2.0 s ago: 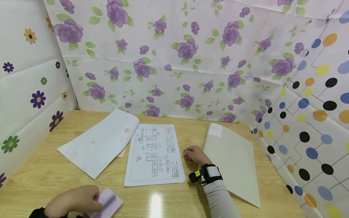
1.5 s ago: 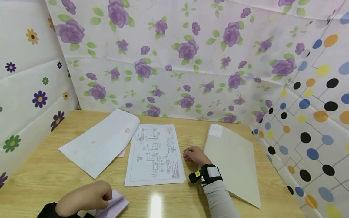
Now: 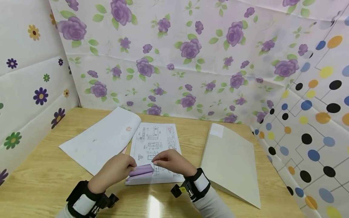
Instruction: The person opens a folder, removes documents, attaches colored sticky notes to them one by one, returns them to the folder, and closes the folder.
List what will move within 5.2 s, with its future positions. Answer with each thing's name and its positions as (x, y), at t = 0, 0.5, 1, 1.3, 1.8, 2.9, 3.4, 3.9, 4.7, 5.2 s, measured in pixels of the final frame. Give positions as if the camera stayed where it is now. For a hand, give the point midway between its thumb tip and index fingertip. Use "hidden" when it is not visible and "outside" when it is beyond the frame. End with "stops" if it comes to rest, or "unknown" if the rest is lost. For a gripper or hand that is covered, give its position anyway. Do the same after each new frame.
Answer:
purple sticky note pad: (141, 172) (145, 176) (152, 180) (153, 178) (154, 171) (148, 163) (148, 161) (144, 161) (132, 152) (136, 154)
left hand: (135, 168) (139, 170) (143, 168) (141, 164) (141, 166) (145, 156) (145, 156) (140, 156) (126, 149) (131, 151)
right hand: (151, 162) (152, 167) (154, 165) (154, 164) (156, 158) (148, 158) (149, 153) (152, 153) (148, 155) (144, 156)

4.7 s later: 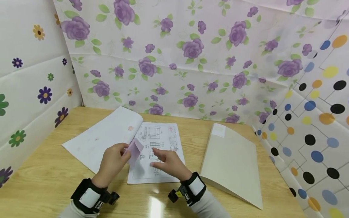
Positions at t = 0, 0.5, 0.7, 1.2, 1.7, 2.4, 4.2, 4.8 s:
purple sticky note pad: (134, 151) (138, 153) (138, 155) (136, 154) (130, 152) (101, 146) (63, 166) (63, 165)
single purple sticky note: hidden hidden (144, 149) (149, 153) (148, 151) (153, 151) (157, 147) (156, 147)
left hand: (128, 148) (133, 150) (134, 151) (131, 151) (124, 149) (95, 145) (55, 156) (135, 139)
right hand: (150, 154) (146, 155) (146, 156) (154, 153) (154, 154) (159, 151) (159, 143) (160, 143)

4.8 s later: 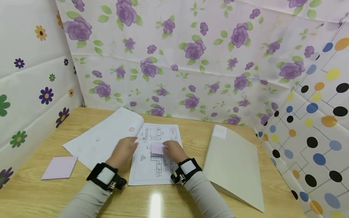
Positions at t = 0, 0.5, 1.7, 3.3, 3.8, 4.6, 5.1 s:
stapled technical drawing sheets: (157, 156) (157, 156) (157, 156) (157, 156) (157, 156) (144, 147) (152, 148)
left hand: (136, 140) (154, 148) (153, 150) (83, 132) unknown
right hand: (161, 145) (157, 146) (165, 148) (179, 144) (181, 149) stops

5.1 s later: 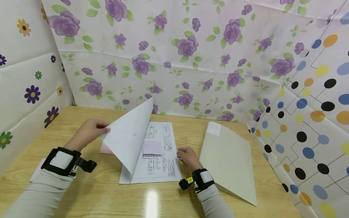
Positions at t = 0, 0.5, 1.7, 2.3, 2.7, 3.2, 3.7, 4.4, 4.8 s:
stapled technical drawing sheets: (142, 147) (149, 150) (152, 151) (151, 151) (148, 152) (148, 151) (146, 151) (149, 150) (152, 152)
beige folder: (228, 160) (228, 160) (228, 160) (228, 160) (228, 160) (228, 160) (228, 160) (220, 156) (214, 153)
left hand: (110, 127) (138, 138) (123, 156) (124, 154) (125, 157) (125, 152) stops
right hand: (176, 149) (176, 149) (182, 147) (176, 151) (174, 152) (175, 152) (214, 150) unknown

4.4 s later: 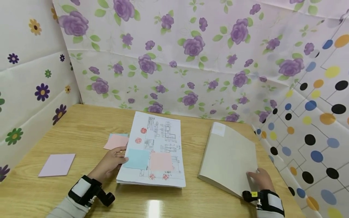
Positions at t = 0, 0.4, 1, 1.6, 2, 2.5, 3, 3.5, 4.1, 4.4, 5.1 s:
stapled technical drawing sheets: (154, 149) (156, 151) (163, 157) (175, 160) (180, 165) (183, 167) (191, 170) (199, 172) (221, 164) (236, 160) (224, 162)
beige folder: (225, 156) (219, 154) (197, 139) (187, 129) (187, 129) (187, 129) (173, 137) (177, 139) (179, 145) (179, 144) (169, 145)
left hand: (127, 151) (129, 152) (135, 155) (147, 154) (152, 156) (154, 155) (156, 154) (158, 153) (151, 147) (144, 140) (137, 136)

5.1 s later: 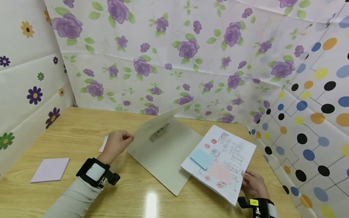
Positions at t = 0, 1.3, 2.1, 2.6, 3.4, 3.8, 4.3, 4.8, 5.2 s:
stapled technical drawing sheets: (220, 162) (196, 144) (195, 145) (189, 151) (186, 151) (181, 152) (180, 153) stops
beige folder: (164, 145) (153, 133) (151, 134) (152, 134) (152, 135) (151, 133) (150, 134) (150, 134) (147, 135)
left hand: (133, 138) (127, 139) (127, 138) (127, 139) (127, 139) (127, 138) (127, 139) (126, 139) (123, 147)
right hand: (239, 171) (209, 154) (209, 155) (206, 155) (202, 157) (198, 156) (197, 157) (197, 157) (201, 155)

